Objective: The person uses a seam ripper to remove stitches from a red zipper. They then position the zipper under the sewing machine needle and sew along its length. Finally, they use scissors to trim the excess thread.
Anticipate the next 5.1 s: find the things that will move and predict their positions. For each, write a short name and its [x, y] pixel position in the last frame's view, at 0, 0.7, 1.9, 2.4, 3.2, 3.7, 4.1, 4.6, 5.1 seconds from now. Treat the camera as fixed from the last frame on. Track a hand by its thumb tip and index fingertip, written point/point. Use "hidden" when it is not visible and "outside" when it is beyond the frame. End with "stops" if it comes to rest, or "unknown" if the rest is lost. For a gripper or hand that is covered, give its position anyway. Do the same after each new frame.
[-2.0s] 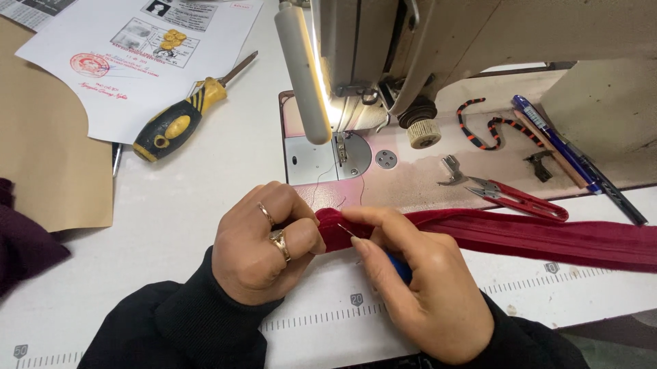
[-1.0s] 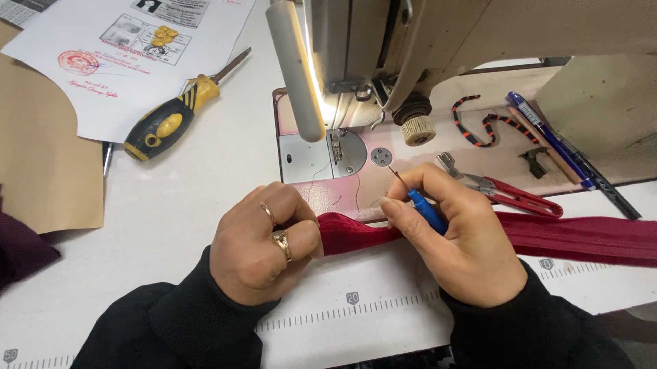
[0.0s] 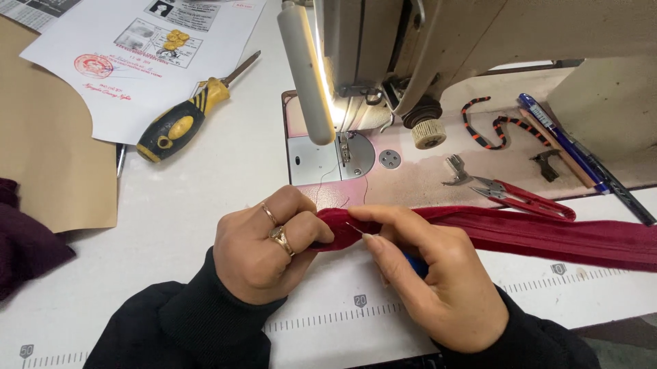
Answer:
blue seam ripper: [411, 262] [400, 259] [376, 241] [396, 226] [419, 239] [406, 244] [402, 246] [410, 245] [404, 242]
red zipper strip: [477, 229] [473, 229] [486, 231] [493, 229] [502, 232] [479, 216] [473, 216] stops
left hand: [319, 222]/[328, 234] [313, 227]/[319, 243] [336, 236]/[321, 248] [312, 239]/[316, 241] [324, 222]/[338, 212] [327, 204]/[346, 218] [328, 206]/[346, 215] [328, 205]/[342, 228] [327, 204]/[343, 224]
right hand: [372, 242]/[350, 214] [360, 239]/[343, 216] [340, 246]/[332, 229] [361, 231]/[371, 236] [392, 238]/[391, 243] [370, 226]/[363, 215] [362, 229]/[358, 216] [370, 222]/[360, 210] [365, 223]/[354, 208]

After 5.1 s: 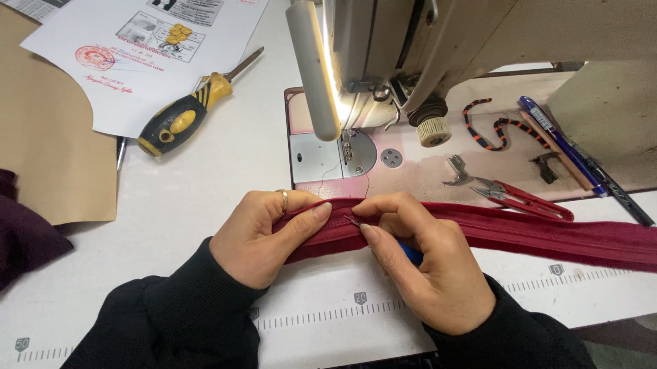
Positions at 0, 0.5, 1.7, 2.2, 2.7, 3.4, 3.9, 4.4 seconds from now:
blue seam ripper: [407, 251] [406, 250] hidden hidden hidden hidden outside [537, 185]
red zipper strip: [477, 228] [477, 227] [445, 233] [445, 234] [441, 234] [459, 239] [470, 237] [425, 232]
left hand: [329, 211]/[344, 231] [329, 210]/[346, 230] [252, 169]/[273, 194] [248, 173]/[262, 189] [249, 178]/[262, 187] [265, 210]/[264, 197] [282, 220]/[270, 182] [261, 204]/[253, 178]
right hand: [367, 231]/[357, 216] [368, 229]/[354, 214] [521, 199]/[490, 201] [522, 203]/[487, 207] [519, 207]/[482, 210] outside outside/[633, 207] [503, 247]/[491, 224]

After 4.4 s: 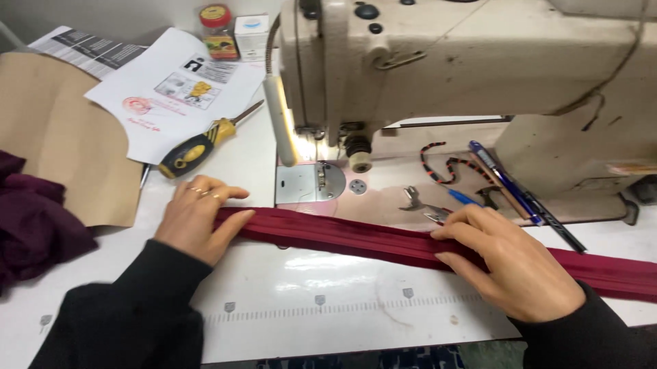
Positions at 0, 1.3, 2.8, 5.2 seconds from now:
red zipper strip: [380, 242] [339, 254] [315, 308] [308, 258]
left hand: [250, 215]/[247, 195] [239, 267]/[230, 281] [235, 215]/[250, 199] [309, 230]/[295, 222]
right hand: [440, 255]/[433, 236] [401, 257]/[399, 252] [396, 337]/[383, 296] [316, 210]/[319, 202]

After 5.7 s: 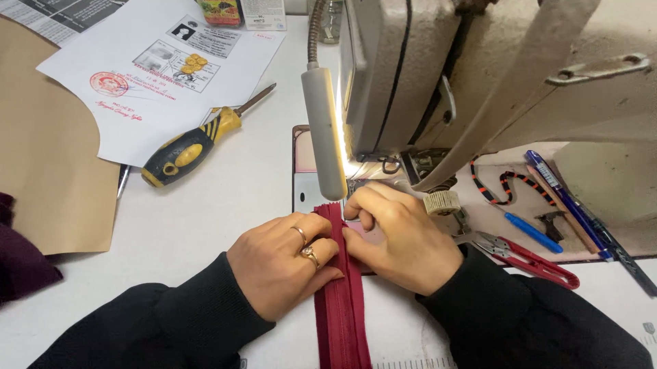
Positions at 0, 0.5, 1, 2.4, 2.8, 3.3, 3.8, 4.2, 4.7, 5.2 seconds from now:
red zipper strip: [341, 299] [341, 300] [342, 299] [352, 288] [352, 280] [356, 283] [356, 283] stops
left hand: [343, 268]/[327, 254] [346, 273]/[327, 259] [348, 273]/[326, 261] [356, 261]/[345, 240] [360, 279]/[348, 248] [360, 258]/[349, 229] [360, 255]/[348, 228] [359, 256]/[349, 228] [362, 275]/[351, 242] [362, 274]/[352, 243]
right hand: [349, 230]/[354, 222] [356, 227]/[358, 224] [360, 221]/[366, 220] [381, 247]/[356, 234] [380, 245]/[357, 233] [382, 232]/[360, 217] [381, 230]/[360, 216] [382, 229]/[360, 217] [383, 235]/[360, 225] [384, 236]/[361, 224]

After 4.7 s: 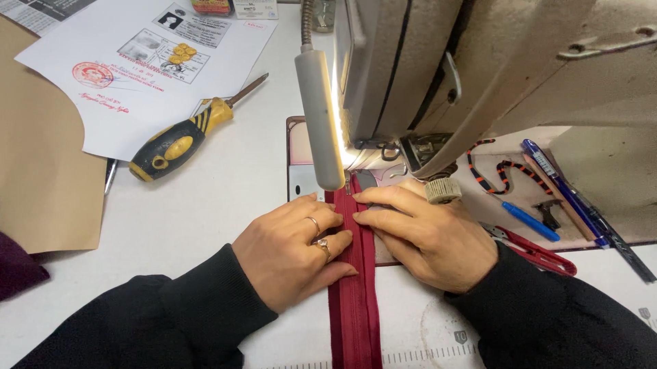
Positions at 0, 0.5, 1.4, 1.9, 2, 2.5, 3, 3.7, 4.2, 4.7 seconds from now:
red zipper strip: [354, 283] [354, 283] [355, 281] [357, 278] [357, 278] [360, 278] [360, 276] stops
left hand: [359, 270]/[347, 236] [359, 268]/[348, 237] [356, 263]/[351, 239] [350, 250]/[351, 228] [348, 249]/[352, 227] [356, 255]/[355, 244] [351, 244]/[355, 228] [355, 252]/[360, 248] [342, 239]/[360, 231] [350, 241]/[357, 245]

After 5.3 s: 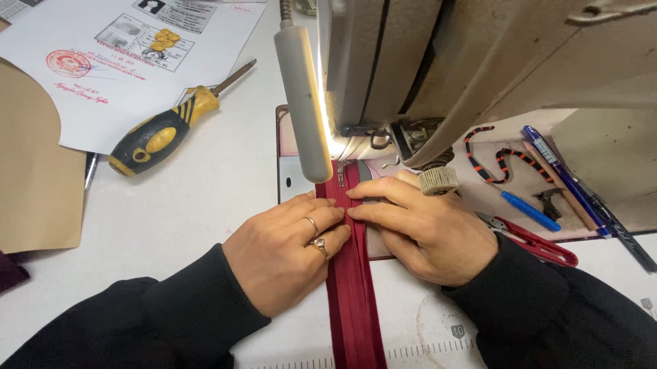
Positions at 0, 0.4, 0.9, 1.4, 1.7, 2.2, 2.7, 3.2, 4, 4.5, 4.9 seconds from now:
red zipper strip: [350, 269] [348, 269] [346, 271] [346, 274] [346, 275] [347, 275] [351, 274] [353, 273] [318, 198] [342, 239] [331, 249]
left hand: [331, 233]/[350, 228] [333, 236]/[350, 218] [329, 239]/[347, 216] [326, 233]/[346, 211] [324, 237]/[347, 215] [327, 242]/[352, 224] [320, 236]/[349, 220] [325, 237]/[352, 220] [298, 211]/[314, 203] [317, 221]/[334, 204] [323, 194]/[290, 181]
right hand: [381, 221]/[349, 212] [380, 219]/[348, 210] [381, 222]/[349, 212] [380, 221]/[349, 211] [382, 224]/[352, 212] [378, 227]/[348, 214] [389, 228]/[360, 218] [565, 249]/[541, 229] outside outside outside

